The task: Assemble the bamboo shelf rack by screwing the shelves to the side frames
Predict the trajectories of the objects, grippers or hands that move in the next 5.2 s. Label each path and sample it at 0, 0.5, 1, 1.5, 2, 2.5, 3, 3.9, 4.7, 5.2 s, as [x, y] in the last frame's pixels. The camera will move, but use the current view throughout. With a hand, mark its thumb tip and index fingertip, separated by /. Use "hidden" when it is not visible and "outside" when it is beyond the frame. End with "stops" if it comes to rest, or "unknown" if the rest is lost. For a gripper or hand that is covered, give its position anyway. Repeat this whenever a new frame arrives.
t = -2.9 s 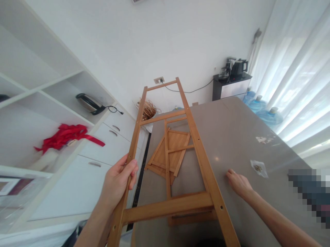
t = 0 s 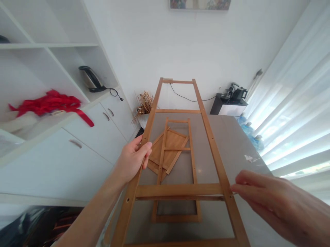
small metal screw: [234, 193] [235, 191] [236, 195] [233, 196] hidden hidden hidden [228, 192] [225, 197] [226, 196]
left hand: [153, 144]/[151, 149] [155, 143]/[150, 150] [155, 143]/[150, 152] [154, 144]/[149, 151] [154, 143]/[149, 151] [154, 144]/[150, 149] [154, 144]/[149, 150] [158, 141]/[152, 149] stops
right hand: [248, 194]/[236, 199] [244, 192]/[239, 197] [244, 196]/[240, 203] [242, 198]/[237, 203] [238, 195]/[240, 213] [239, 196]/[238, 209] [233, 195]/[238, 204] [248, 181]/[249, 180] [245, 179]/[245, 181] [243, 180]/[245, 181]

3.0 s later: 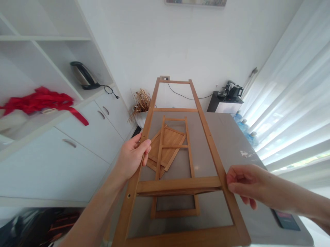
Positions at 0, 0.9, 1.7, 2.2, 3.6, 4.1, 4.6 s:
left hand: [153, 141]/[148, 147] [156, 139]/[151, 146] [156, 138]/[150, 145] [158, 138]/[152, 144] [147, 144]/[145, 147] [148, 140]/[143, 142] [144, 145]/[144, 147]
right hand: [229, 187]/[234, 196] [243, 175]/[244, 175] [240, 174]/[240, 175] [238, 174]/[240, 175] [172, 185]/[174, 185] [149, 199]/[150, 202] [155, 199]/[158, 208]

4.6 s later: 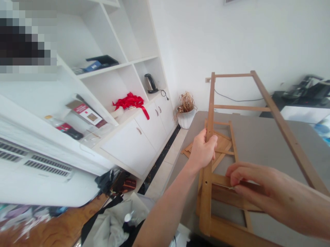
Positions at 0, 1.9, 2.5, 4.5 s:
bamboo ladder-like side frame: [249, 144] [243, 155] [241, 157] [209, 169]
small metal screw: [230, 188] [218, 182] [177, 197] outside
left hand: [217, 138]/[216, 140] [215, 137]/[214, 139] [213, 139]/[212, 142] [200, 204]/[208, 197]
right hand: [238, 187]/[241, 197] [215, 186]/[215, 179] [219, 209]/[198, 196] [195, 193]/[206, 202]

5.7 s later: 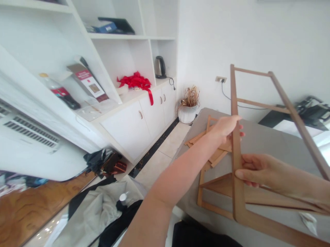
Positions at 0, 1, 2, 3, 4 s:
bamboo ladder-like side frame: [271, 143] [287, 148] [271, 148] [269, 146] [269, 147]
small metal screw: hidden hidden hidden [225, 170] [239, 173]
left hand: [242, 121]/[243, 124] [244, 128]/[242, 129] [243, 129]/[242, 129] [244, 129]/[242, 129] [255, 128]/[246, 127]
right hand: [235, 174]/[238, 179] [252, 176]/[263, 181] [275, 171]/[272, 180] outside/[322, 141] [287, 206]/[277, 203]

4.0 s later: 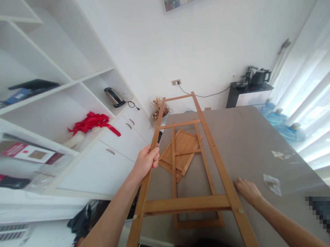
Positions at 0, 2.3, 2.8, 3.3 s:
small metal screw: [135, 217] [142, 210] stops
left hand: [161, 149]/[160, 148] [158, 152]/[155, 154] stops

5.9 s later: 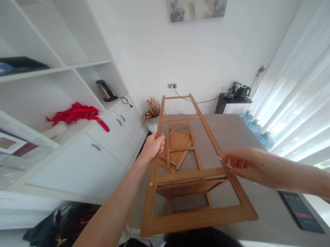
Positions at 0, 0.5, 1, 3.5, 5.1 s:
silver hex key: [224, 162] hidden hidden [233, 187] hidden

